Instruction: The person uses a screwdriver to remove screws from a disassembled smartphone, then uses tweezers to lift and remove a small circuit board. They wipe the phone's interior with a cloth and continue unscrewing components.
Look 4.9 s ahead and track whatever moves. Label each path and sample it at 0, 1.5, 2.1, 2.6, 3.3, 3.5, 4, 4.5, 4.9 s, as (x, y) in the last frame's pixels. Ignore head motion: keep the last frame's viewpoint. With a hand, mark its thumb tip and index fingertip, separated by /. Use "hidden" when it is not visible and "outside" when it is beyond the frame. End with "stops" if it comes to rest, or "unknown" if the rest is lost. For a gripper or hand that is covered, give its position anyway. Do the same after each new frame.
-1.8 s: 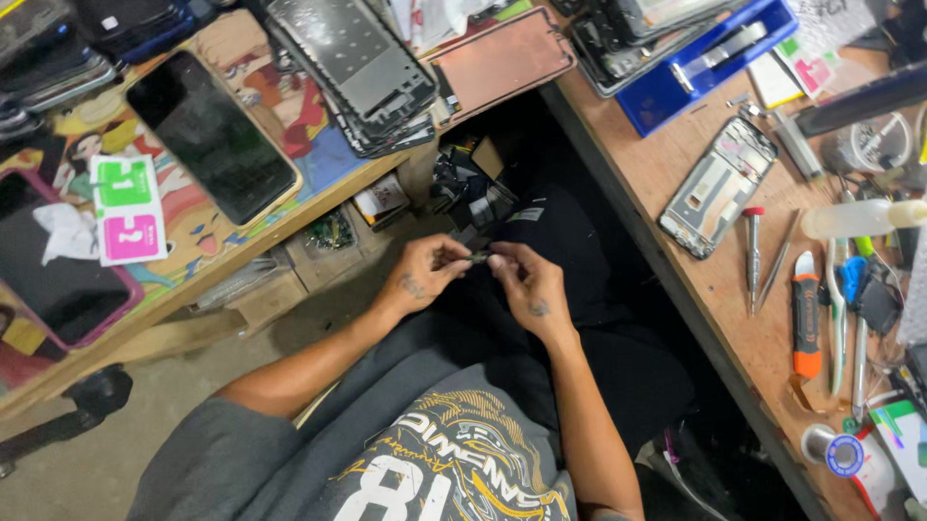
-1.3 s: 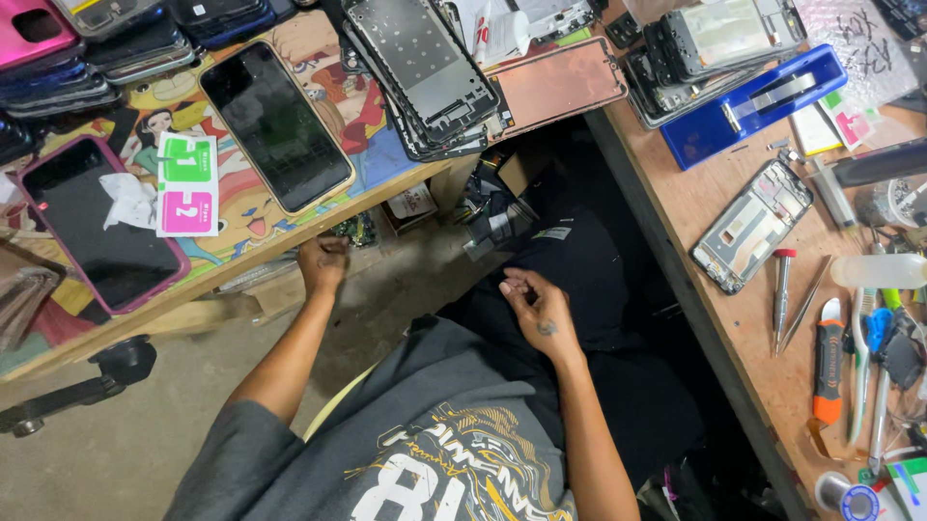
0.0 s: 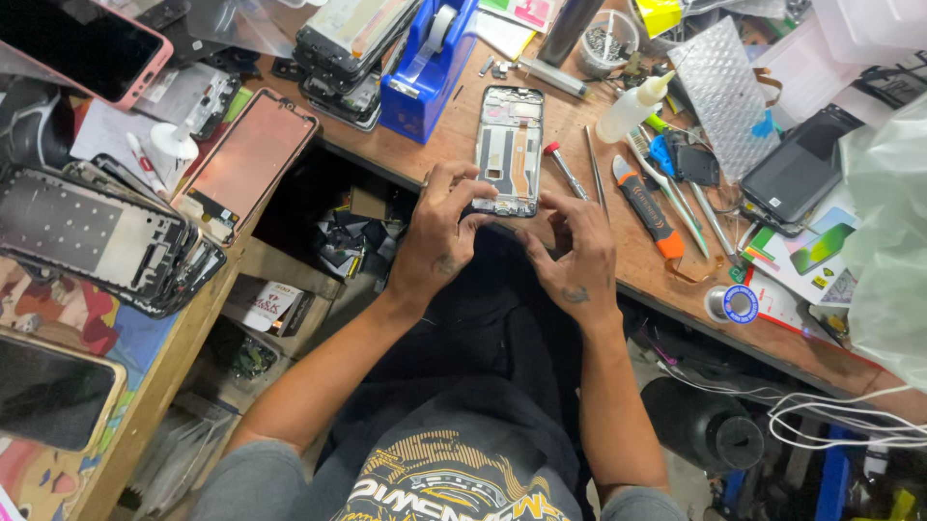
silver phone midframe with black strips: (508, 151) (548, 192) (505, 201) (514, 195) (522, 185) (519, 178) (507, 164) stops
orange flex cable: (521, 161) (521, 161) (517, 220) (523, 205) (528, 195) (526, 189) (521, 152) (524, 142) (525, 161)
left hand: (486, 217)/(490, 190) (503, 273)/(514, 257) (498, 218)/(499, 216) (517, 211)/(518, 190) (498, 141)/(550, 147) (486, 124)/(547, 129) (466, 117)/(536, 130) (467, 120)/(525, 119) (470, 115)/(532, 111)
right hand: (522, 233)/(545, 196) (549, 243)/(550, 212) (538, 255)/(529, 215) (531, 215)/(553, 189) (546, 177)/(554, 176) (548, 170)/(556, 174) (538, 175)/(542, 172) (515, 160)/(525, 150) (521, 186)/(522, 185)

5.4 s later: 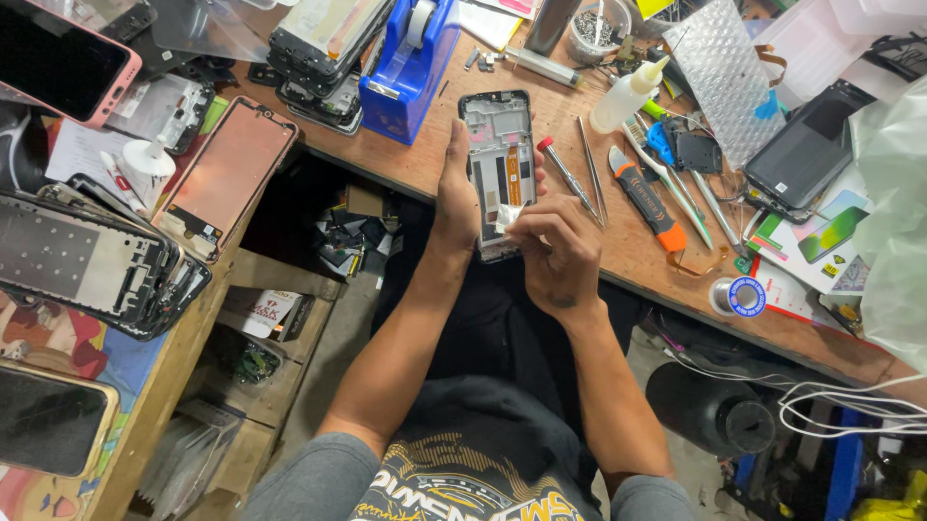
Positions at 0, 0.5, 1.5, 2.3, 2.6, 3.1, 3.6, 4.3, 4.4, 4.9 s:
silver phone midframe with black strips: (500, 175) (496, 167) (494, 161) (497, 153) (496, 161) (498, 164) (492, 157) (491, 158) (491, 160) (496, 175)
orange flex cable: (513, 177) (511, 169) (509, 162) (512, 138) (512, 149) (514, 157) (506, 162) (504, 157) (505, 155) (513, 190)
clear adhesive film: (507, 217) (531, 194) (525, 189) hidden hidden (509, 210) (515, 206) (512, 193) (509, 179) (516, 170)
left hand: (450, 126)/(528, 139) (448, 114)/(518, 124) (446, 123)/(512, 120) (451, 129)/(496, 124) (449, 123)/(515, 128) (450, 120)/(521, 127) (444, 125)/(510, 128) (440, 122)/(518, 136) stops
right hand: (507, 225)/(520, 227) (517, 225)/(530, 174) (525, 203)/(537, 162) (489, 161)/(502, 168) (508, 171)/(513, 175) (540, 175)/(538, 172) (483, 232)/(535, 194) (512, 217)/(520, 212) (513, 214)/(520, 209) (598, 155)/(611, 163)

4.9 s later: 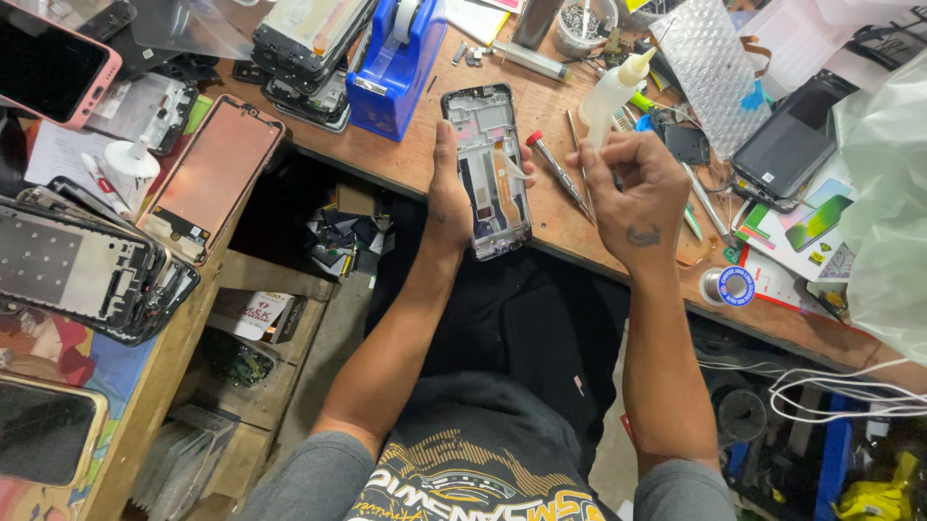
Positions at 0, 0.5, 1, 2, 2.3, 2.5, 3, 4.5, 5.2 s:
silver phone midframe with black strips: (487, 171) (495, 169) (487, 163) (507, 166) (500, 171) (493, 160) (496, 164) (495, 151) (499, 169)
orange flex cable: (504, 185) (508, 170) (500, 165) (514, 169) (508, 187) (505, 176) (506, 168) (511, 167) (508, 186)
clear adhesive film: (507, 165) (514, 182) (508, 177) (518, 216) (575, 178) (554, 188) (508, 210) hidden hidden
left hand: (435, 125)/(514, 128) (449, 124)/(519, 134) (442, 113)/(512, 126) (471, 107)/(530, 148) (464, 110)/(528, 141) (449, 105)/(519, 131) (455, 110)/(520, 133) (450, 100)/(520, 122) (461, 110)/(526, 134)
right hand: (589, 149)/(602, 156) (505, 190)/(538, 179) (514, 188)/(517, 185) (527, 195)/(529, 194) (576, 160)/(572, 157) (552, 195)/(544, 185) (492, 219)/(516, 220) (777, 474)/(827, 486) (529, 168)/(535, 139)

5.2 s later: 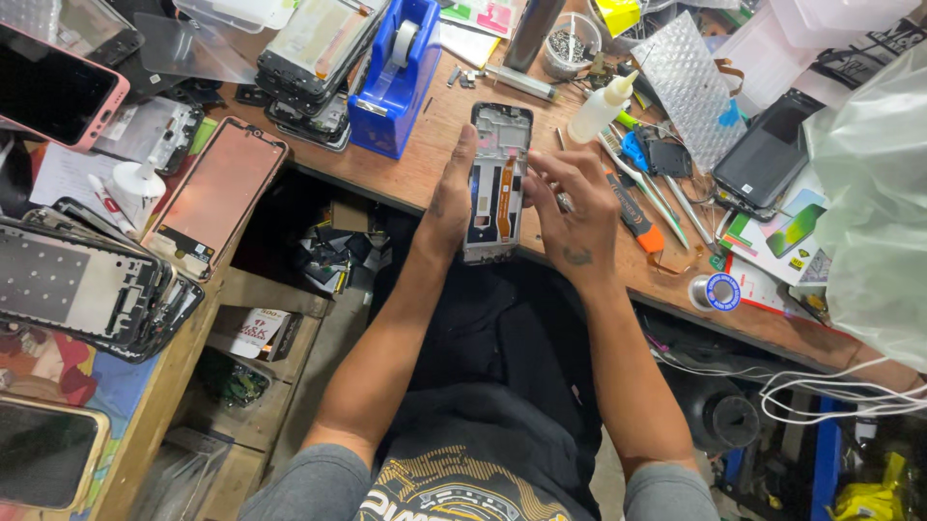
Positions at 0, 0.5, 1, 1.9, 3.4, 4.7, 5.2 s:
silver phone midframe with black strips: (497, 182) (499, 182) (500, 176) (496, 175) (492, 176) (481, 177) (418, 191)
orange flex cable: (505, 198) (509, 204) (513, 209) (550, 215) (505, 195) (714, 128) (674, 181)
left hand: (461, 127)/(522, 149) (470, 130)/(522, 144) (462, 123)/(522, 151) (459, 120)/(524, 147) (448, 130)/(514, 148) (436, 134)/(501, 141) (371, 160)/(432, 140)
right hand: (527, 181)/(532, 154) (528, 173)/(530, 172) (537, 203)/(542, 207) (600, 194)/(610, 192) (523, 208)/(540, 216) (771, 107)/(779, 108) (421, 277)/(450, 216)

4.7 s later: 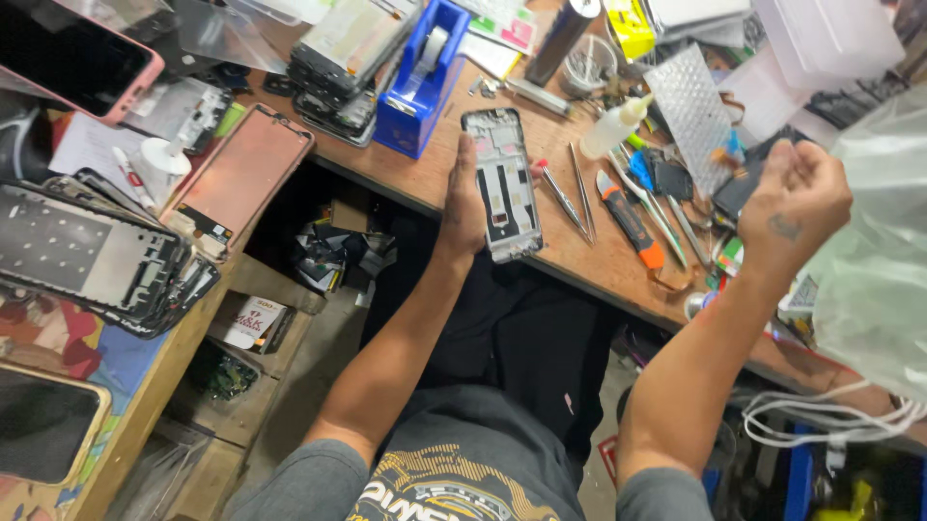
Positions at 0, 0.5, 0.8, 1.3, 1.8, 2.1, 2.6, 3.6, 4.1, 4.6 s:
silver phone midframe with black strips: (503, 184) (446, 190) (287, 162) outside (83, 225) stops
orange flex cable: (727, 156) (684, 201) stops
opened phone with black bottom cover: (349, 46) (349, 46) (349, 46) (349, 46) (391, 37) (416, 34) (373, 33) (489, 168) (504, 162) (514, 167)
red-capped screwdriver: (562, 198) (562, 198) (562, 198) (562, 198) (562, 198) (562, 198) (562, 198) (557, 188) (610, 183) (588, 192)
left hand: (462, 138)/(524, 151) (400, 157)/(460, 144) (298, 197)/(337, 149) (313, 194)/(341, 187) (357, 88)/(328, 60) (416, 85)/(375, 25) (401, 74)/(335, 18) (514, 205)/(461, 163) (525, 236)/(489, 175) (535, 232)/(518, 193)
right hand: (786, 140)/(793, 142) (443, 275)/(477, 217) (332, 278)/(347, 198) (63, 326)/(38, 230) (379, 225)/(399, 183) (561, 194)/(572, 176) (552, 188)/(561, 176) (552, 196)/(562, 179) (596, 174)/(609, 169) (583, 196)/(633, 165)

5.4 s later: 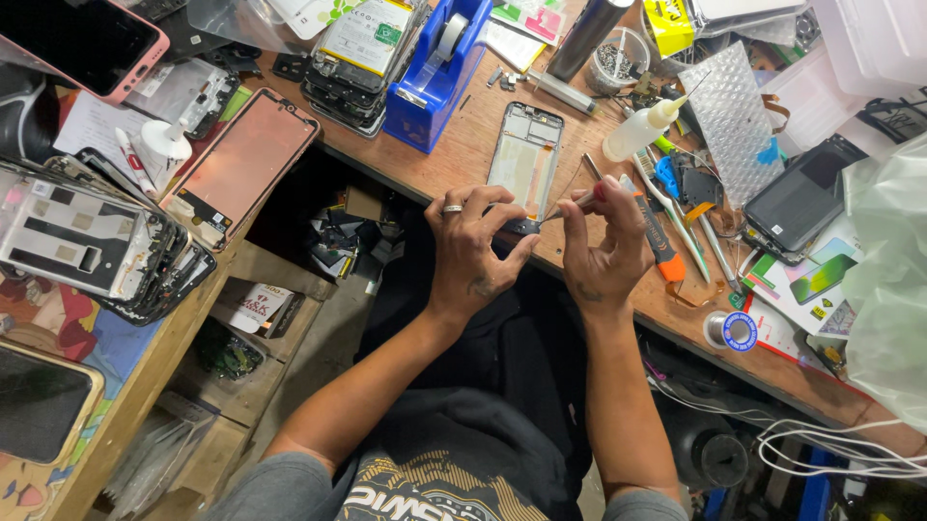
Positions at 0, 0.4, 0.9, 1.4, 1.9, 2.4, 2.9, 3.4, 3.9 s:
right hand: (565, 205)/(610, 181) (567, 207)/(629, 174) (564, 212)/(622, 179) (542, 218)/(589, 185) (544, 203)/(585, 165) (550, 203)/(586, 165) (551, 214)/(582, 174) (557, 219)/(586, 176) (559, 212)/(622, 174)

